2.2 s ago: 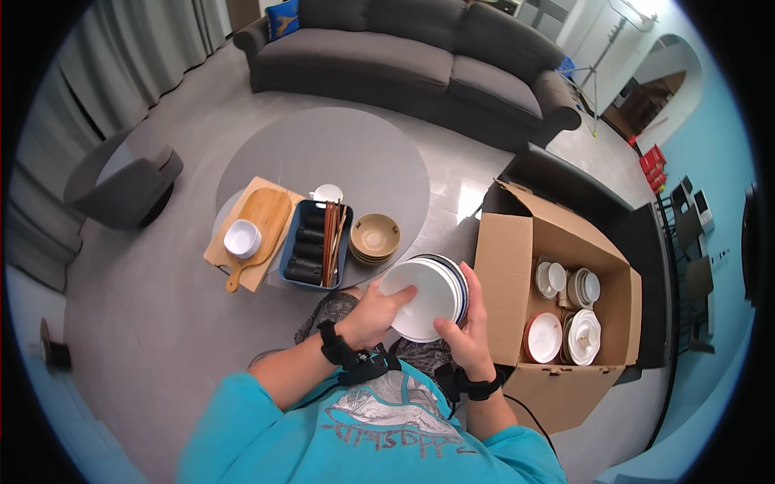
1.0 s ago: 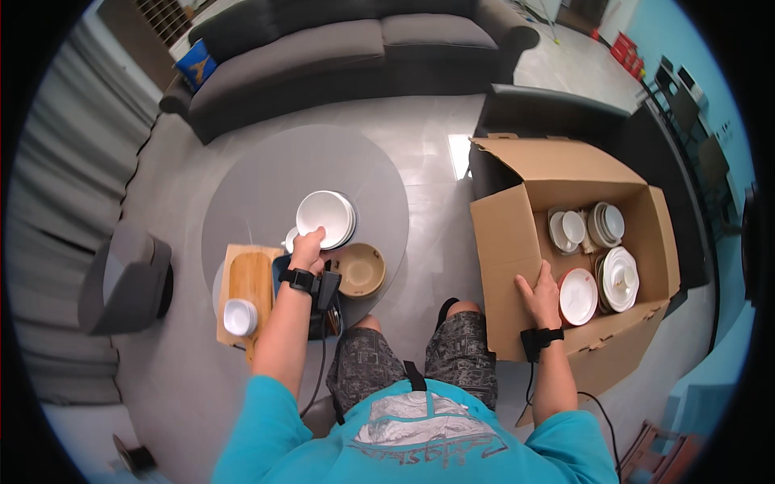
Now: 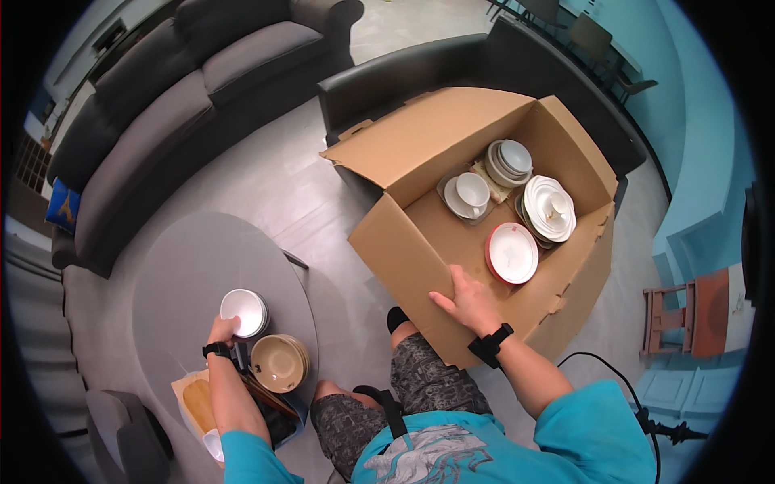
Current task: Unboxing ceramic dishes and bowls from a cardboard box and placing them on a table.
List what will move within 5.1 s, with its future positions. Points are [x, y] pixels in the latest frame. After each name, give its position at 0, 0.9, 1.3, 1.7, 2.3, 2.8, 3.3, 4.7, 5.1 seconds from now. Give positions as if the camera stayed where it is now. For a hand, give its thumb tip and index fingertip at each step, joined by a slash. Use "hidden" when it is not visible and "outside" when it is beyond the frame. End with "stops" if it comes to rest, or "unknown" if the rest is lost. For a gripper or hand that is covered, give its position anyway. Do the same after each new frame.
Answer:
stack of bowls with pale gray interior: [511, 160] [511, 160] [511, 160] [511, 160] [511, 160] [511, 160] [511, 160] [510, 158] [527, 143]
left hand: [237, 316]/[236, 310] [219, 295]/[211, 293] [293, 361]/[298, 364] [312, 413]/[316, 415] [491, 317]/[479, 296] [489, 298]/[468, 278] [492, 298]/[467, 289] stops
right hand: [435, 294]/[451, 273] [433, 292]/[451, 275] [430, 286]/[449, 266] [431, 283]/[445, 261] [487, 241]/[484, 244] [509, 197]/[515, 194] [504, 175]/[507, 169] [506, 168]/[505, 169] [521, 160]/[520, 157]

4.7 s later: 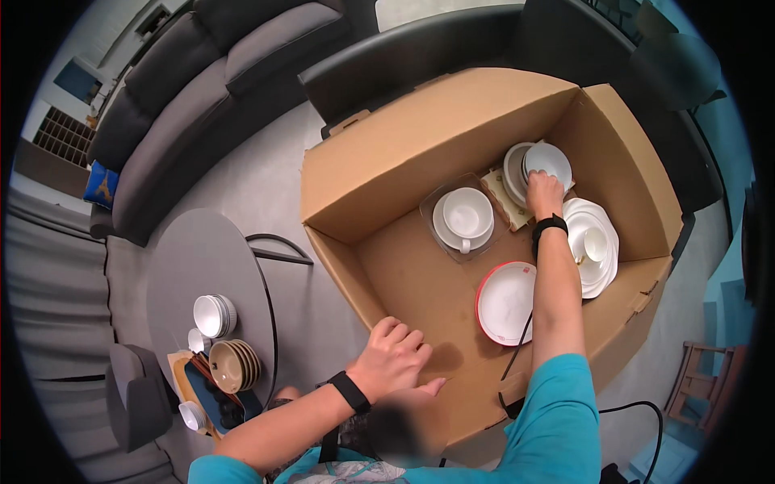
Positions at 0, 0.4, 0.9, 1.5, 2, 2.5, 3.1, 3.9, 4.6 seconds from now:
stack of bowls with pale gray interior: [541, 168] [556, 153] [511, 125] hidden outside hidden outside outside outside
left hand: [439, 379]/[416, 355] [439, 378]/[416, 353] [427, 376]/[420, 346] [314, 444]/[396, 429] [125, 474]/[159, 476] outside/[137, 480] outside outside/[169, 461] outside/[187, 453]
right hand: [536, 181]/[535, 182] [548, 177]/[547, 173] [503, 208]/[509, 194] outside outside unknown

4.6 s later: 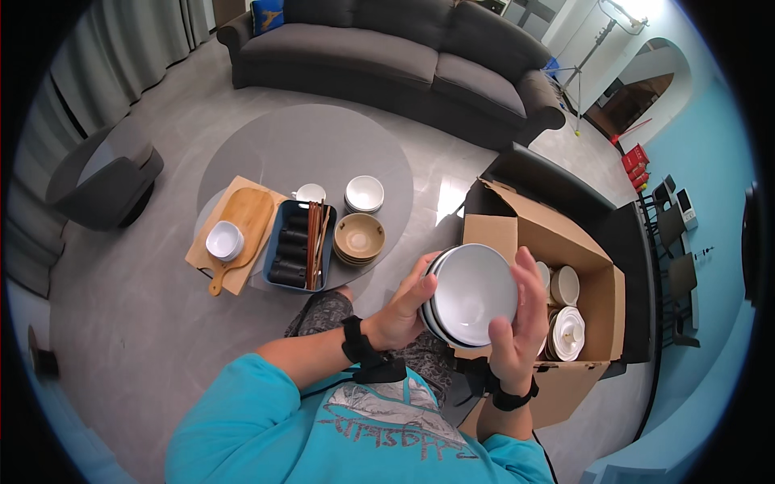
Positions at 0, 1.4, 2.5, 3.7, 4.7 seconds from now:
stack of small white bowls: [364, 195] [364, 195] [345, 195] [337, 190] [337, 190]
stack of bowls with pale gray interior: [470, 295] [445, 271] [436, 283] [366, 213] [380, 206]
left hand: [431, 272]/[454, 255] [395, 241]/[386, 233] [359, 219]/[365, 201] [329, 259]/[327, 243] [346, 305]/[346, 292]
right hand: [491, 319]/[518, 264] [456, 278]/[454, 270] [448, 286]/[447, 282] [377, 214]/[381, 225] [546, 271]/[545, 280]

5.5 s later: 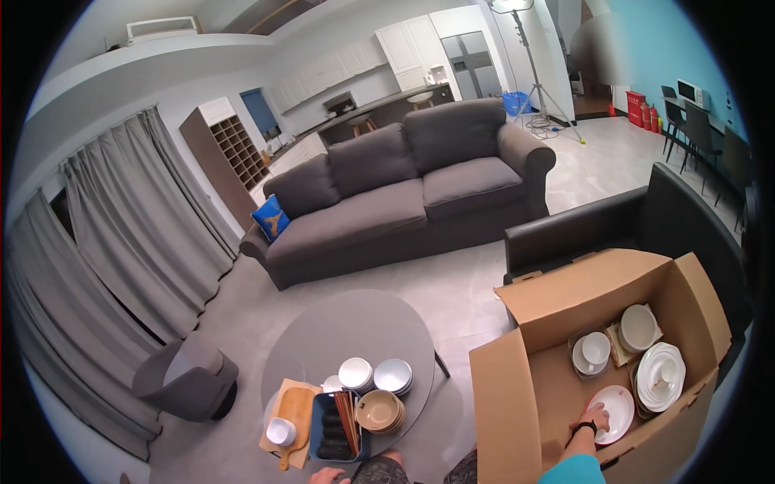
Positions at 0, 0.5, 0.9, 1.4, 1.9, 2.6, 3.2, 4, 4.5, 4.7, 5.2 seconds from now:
white plate with red rim: [612, 414] [613, 416] [589, 416] [568, 418] [567, 418] [554, 396] [262, 457] [205, 443] [253, 452] [289, 457] [346, 466]
left hand: [351, 479]/[345, 470] [356, 476]/[352, 468] [363, 478]/[358, 468] [361, 478]/[357, 470] [361, 477]/[358, 469] [377, 452]/[380, 440] [289, 448]/[340, 410] [233, 439]/[281, 409] [260, 450]/[310, 421] [311, 456]/[339, 430] [349, 468]/[369, 444]
right hand: [576, 427]/[606, 407] [594, 412]/[594, 413] [568, 420]/[574, 414] [547, 412]/[552, 416] [547, 412]/[554, 413] [555, 392]/[559, 394] outside outside/[369, 446] [373, 477]/[376, 445] [389, 470]/[390, 445] [452, 440]/[448, 430]

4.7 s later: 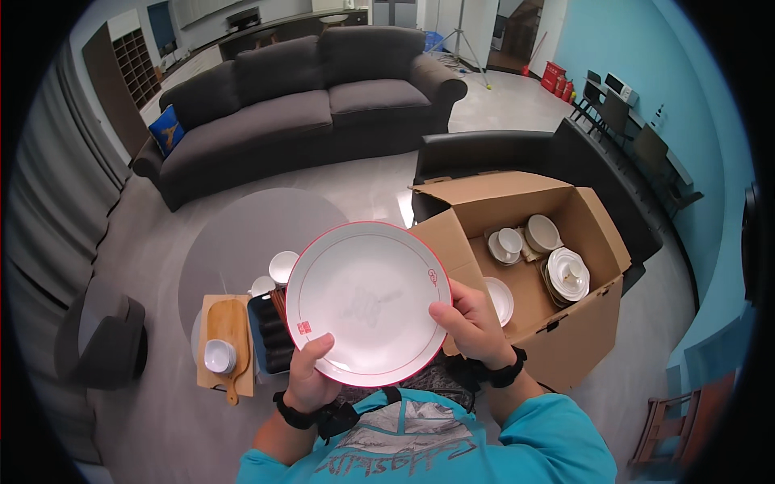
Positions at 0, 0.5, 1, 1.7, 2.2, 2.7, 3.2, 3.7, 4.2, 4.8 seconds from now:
white plate with red rim: [369, 304] [384, 322] [378, 316] [395, 311] [390, 315] [385, 319] [380, 323] [391, 320] [374, 318] [377, 319]
white plate with red rim: [495, 301] [495, 301] [495, 301] [492, 300] [493, 301] [496, 293] [508, 279] [498, 240] [383, 278] [362, 309]
left hand: [326, 338]/[338, 301] [354, 349]/[357, 320] [352, 343]/[350, 317] [371, 333]/[369, 311] unknown
right hand: [434, 309]/[415, 288] [445, 289]/[432, 285] [504, 270]/[507, 277] [492, 304]/[507, 300] [496, 304]/[509, 306] [511, 301]/[514, 303] [531, 283]/[530, 284] [533, 247]/[525, 241] [465, 253]/[453, 255] [438, 280]/[430, 288]

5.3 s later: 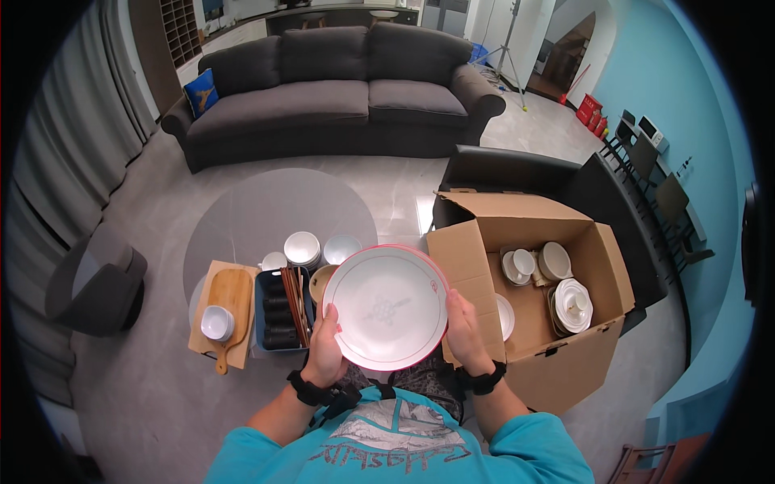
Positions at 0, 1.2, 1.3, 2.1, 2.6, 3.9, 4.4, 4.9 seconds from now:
white plate with red rim: [385, 309] [374, 317] [374, 318] [366, 310] [380, 326] [374, 331] [379, 334] [379, 343]
white plate with red rim: [390, 304] [376, 318] [376, 319] [369, 312] [381, 327] [376, 330] [380, 334] [381, 342]
white plate with red rim: [503, 317] [483, 324] [483, 323] [534, 269] [473, 278] [381, 328] [384, 332] [386, 341]
left hand: [332, 304]/[348, 290] [348, 319]/[344, 298] [348, 322]/[343, 300] [333, 309]/[332, 289] [332, 314]/[340, 292] [317, 321]/[334, 302] [336, 328]/[331, 302] [354, 343]/[356, 330]
right hand: [452, 291]/[430, 302] [494, 317]/[503, 320] [495, 320]/[503, 321] [559, 279]/[554, 287] [511, 287]/[497, 285] [439, 313]/[417, 305] [416, 335]/[408, 314] [413, 335]/[405, 318]

